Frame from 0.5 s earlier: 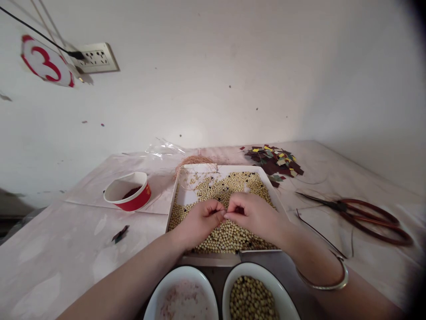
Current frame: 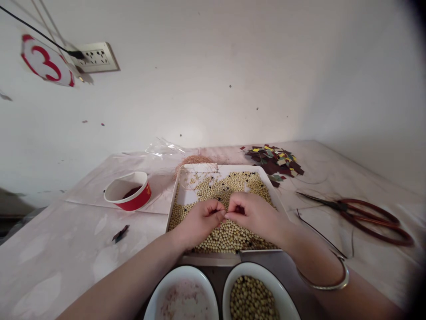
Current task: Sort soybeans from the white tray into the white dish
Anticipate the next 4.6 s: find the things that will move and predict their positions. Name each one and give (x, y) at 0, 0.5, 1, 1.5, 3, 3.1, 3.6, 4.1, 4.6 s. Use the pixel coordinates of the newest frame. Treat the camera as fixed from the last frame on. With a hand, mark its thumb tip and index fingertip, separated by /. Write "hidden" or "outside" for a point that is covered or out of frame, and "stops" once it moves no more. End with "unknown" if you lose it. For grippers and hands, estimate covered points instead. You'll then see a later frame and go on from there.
right hand: (229, 214)/(233, 217) (228, 215)/(232, 217) (242, 304)/(238, 302) (246, 216)/(244, 218) (239, 217)/(241, 222) (236, 218)/(237, 223) (233, 215)/(234, 219) stops

